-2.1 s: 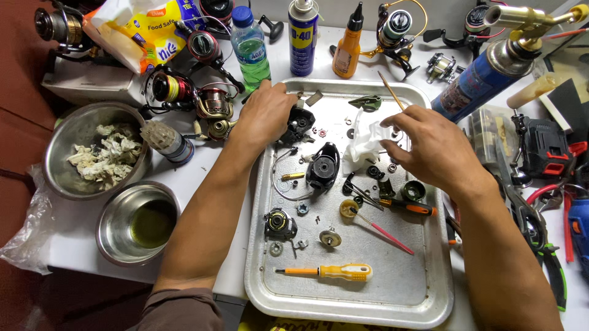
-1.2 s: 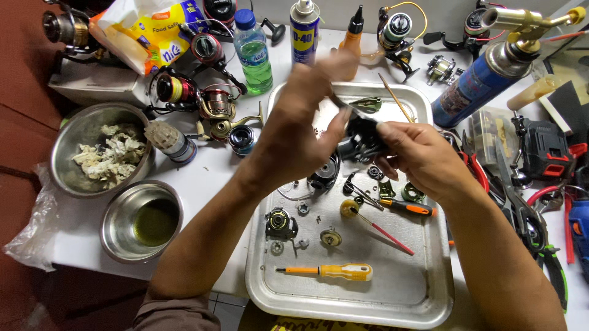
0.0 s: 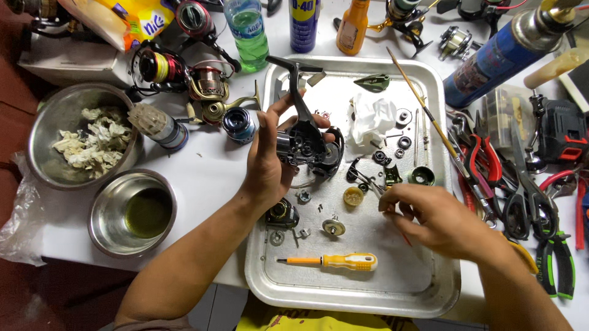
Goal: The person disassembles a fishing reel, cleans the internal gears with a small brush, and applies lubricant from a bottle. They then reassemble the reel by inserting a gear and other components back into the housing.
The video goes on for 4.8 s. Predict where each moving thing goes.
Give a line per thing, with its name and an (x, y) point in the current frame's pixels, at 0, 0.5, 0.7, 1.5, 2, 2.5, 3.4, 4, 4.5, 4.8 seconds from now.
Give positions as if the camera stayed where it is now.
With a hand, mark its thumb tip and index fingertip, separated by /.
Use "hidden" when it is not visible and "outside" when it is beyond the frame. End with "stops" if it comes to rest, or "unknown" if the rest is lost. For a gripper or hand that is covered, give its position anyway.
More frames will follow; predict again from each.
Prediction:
black fishing reel housing: (304, 143) (320, 153) (320, 156) (346, 178) (348, 182) (349, 181) (351, 189) (350, 189) (351, 190) (354, 192)
small pink-handled brush: (394, 219) (400, 186) (393, 185) (432, 209) (419, 211) (402, 227) (422, 216) (405, 228) stops
left hand: (264, 116)/(302, 92) (286, 131)/(320, 107) (290, 135)/(323, 111) (316, 169)/(348, 135) (326, 183)/(352, 140) (338, 199)/(350, 140) (329, 178)/(358, 146) (319, 171)/(359, 149) (325, 178)/(360, 148) (329, 188)/(362, 150)
right hand: (393, 217)/(384, 211) (382, 194)/(371, 189) (379, 192)/(371, 187) (412, 208)/(400, 200) (401, 212)/(388, 198) (383, 225)/(378, 210) (403, 210)/(395, 200) (389, 220)/(381, 213) (390, 220)/(383, 217) (386, 226)/(376, 221)

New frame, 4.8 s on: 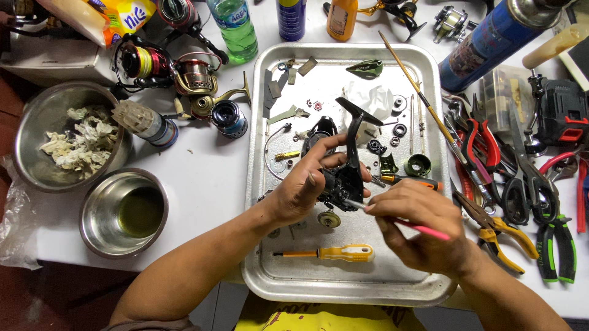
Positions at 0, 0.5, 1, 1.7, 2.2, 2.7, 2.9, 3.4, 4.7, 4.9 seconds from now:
black fishing reel housing: (344, 184) (346, 187) (347, 189) (347, 197) (346, 198) (350, 201) (350, 200) (320, 153) (340, 180) (341, 180)
small pink-handled brush: (400, 221) (403, 213) (402, 209) (400, 220) (397, 219) (400, 209) (402, 208) (388, 177) (407, 211) (390, 214)
left hand: (316, 181)/(353, 140) (316, 180)/(357, 141) (317, 183)/(360, 144) (315, 169)/(369, 157) (318, 170)/(368, 158) (327, 183)/(372, 162) (325, 184)/(371, 162) (277, 137)/(323, 112) (311, 163)/(353, 137) (316, 169)/(350, 136)
right hand: (378, 217)/(368, 213) (382, 210)/(371, 203) (382, 210)/(371, 199) (384, 224)/(370, 215) (380, 223)/(368, 216) (381, 217)/(371, 214) (384, 213)/(373, 211) (374, 185)/(377, 177) (384, 208)/(384, 202) (369, 210)/(369, 199)

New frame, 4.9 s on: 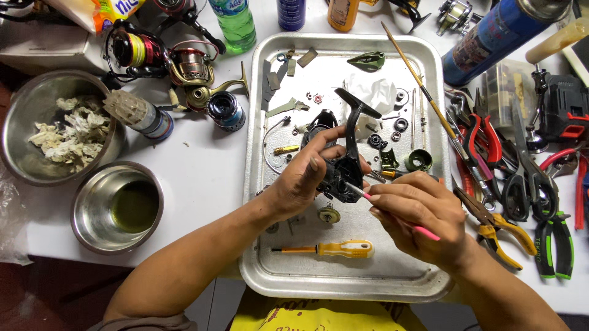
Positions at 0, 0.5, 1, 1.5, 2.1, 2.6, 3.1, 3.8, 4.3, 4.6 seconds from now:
black fishing reel housing: (343, 177) (348, 184) (346, 185) (349, 189) (348, 189) (347, 185) (348, 185) (351, 194) (351, 199) (353, 199)
small pink-handled brush: (394, 211) (401, 207) (405, 212) (408, 208) (402, 221) (392, 228) (394, 226) (401, 226) (419, 220) (405, 231)
left hand: (319, 164)/(353, 130) (318, 170)/(364, 135) (309, 157)/(364, 136) (314, 172)/(370, 145) (319, 171)/(369, 147) (319, 162)/(362, 144) (320, 163)/(363, 145) (325, 173)/(372, 150) (320, 188)/(379, 154) (323, 196)/(376, 155)
right hand: (372, 207)/(372, 196) (376, 206)/(372, 197) (380, 211)/(375, 204) (388, 210)/(382, 205) (377, 221)/(381, 213) (367, 223)/(372, 215) (374, 223)/(374, 212) (378, 226)/(375, 215) (404, 222)/(394, 212) (388, 231)/(381, 223)

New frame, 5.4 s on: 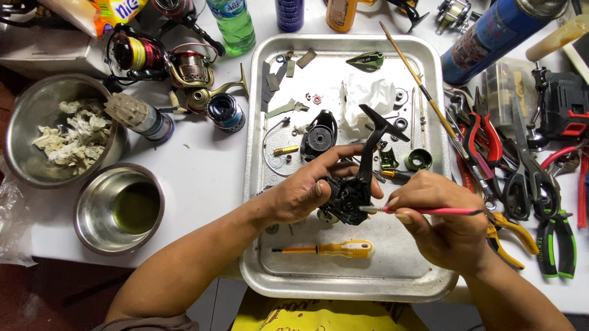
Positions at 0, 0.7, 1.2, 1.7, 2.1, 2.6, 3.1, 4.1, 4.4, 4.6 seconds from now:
black fishing reel housing: (350, 196) (347, 190) (346, 191) (345, 191) (343, 186) (346, 184) (347, 188) (348, 198) stops
small pink-handled brush: (421, 211) (422, 211) (408, 217) (399, 230) (410, 229) (400, 228) (389, 228) (386, 233) (387, 236) (380, 235)
left hand: (322, 189)/(373, 151) (321, 184)/(368, 147) (321, 179)/(369, 146) (319, 171)/(368, 149) (316, 170)/(365, 146) (320, 190)/(364, 142) (330, 206)/(370, 147) (325, 178)/(378, 164) (323, 168)/(377, 164) (325, 170)/(378, 166)
right hand: (402, 213)/(394, 206) (405, 212)/(394, 205) (389, 219)/(383, 212) (379, 228)/(378, 217) (393, 232)/(389, 222) (379, 230)/(379, 218) (367, 228)/(370, 220) (378, 236)/(369, 227) (385, 243)/(376, 231) (371, 238)/(367, 228)

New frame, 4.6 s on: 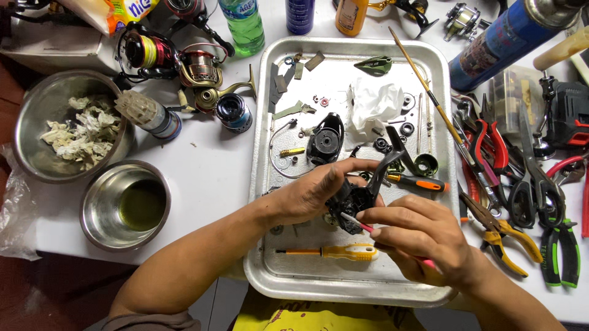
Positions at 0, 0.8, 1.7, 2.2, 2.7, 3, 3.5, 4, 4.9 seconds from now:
black fishing reel housing: (354, 200) (320, 153) (298, 133) (308, 145) (290, 130) (270, 119) (286, 128) (293, 139) (329, 168)
small pink-handled brush: (388, 239) (417, 159) (383, 192) (375, 200) (375, 201) (375, 200) (376, 201) (368, 197) (385, 212)
left hand: (335, 173)/(386, 170) (276, 125)/(336, 108) (238, 112)/(307, 80) (247, 120)/(323, 100) (219, 109)/(301, 76) (196, 100)/(282, 65) (219, 106)/(296, 74) (230, 97)/(321, 96) (320, 137)/(351, 156)
right hand: (379, 242)/(376, 232) (439, 203)/(406, 172) (382, 207)/(385, 202) (374, 215)/(387, 206) (374, 213)/(386, 204) (373, 215)/(384, 206) (367, 216)/(388, 201) (369, 203)/(383, 189) (424, 180)/(409, 154)

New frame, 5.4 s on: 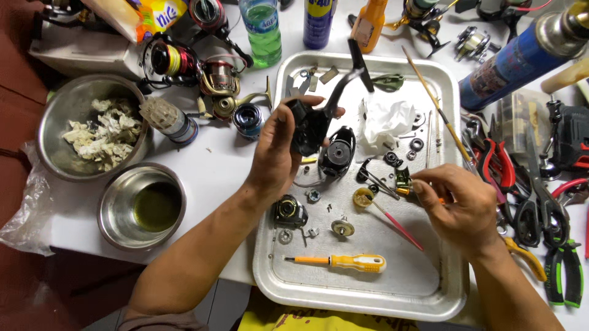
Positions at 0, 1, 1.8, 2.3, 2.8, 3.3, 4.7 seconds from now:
black fishing reel housing: (311, 125) (304, 119) (311, 126) (345, 165) (348, 172) (356, 175) (360, 187)
small silver gear: (284, 236) hidden (290, 233) (401, 181) (393, 187) (367, 197) (363, 203)
left hand: (288, 111)/(318, 105) (286, 106)/(315, 86) (290, 109)/(321, 92) (335, 162)/(362, 140) (346, 180)/(365, 145) (353, 200)/(375, 146) (352, 211)/(373, 136)
right hand: (414, 184)/(414, 179) (292, 233)/(294, 234) (294, 248)/(297, 226) (416, 187)/(399, 175) (404, 197)/(393, 185) (367, 201)/(371, 186) (369, 208)/(376, 196)

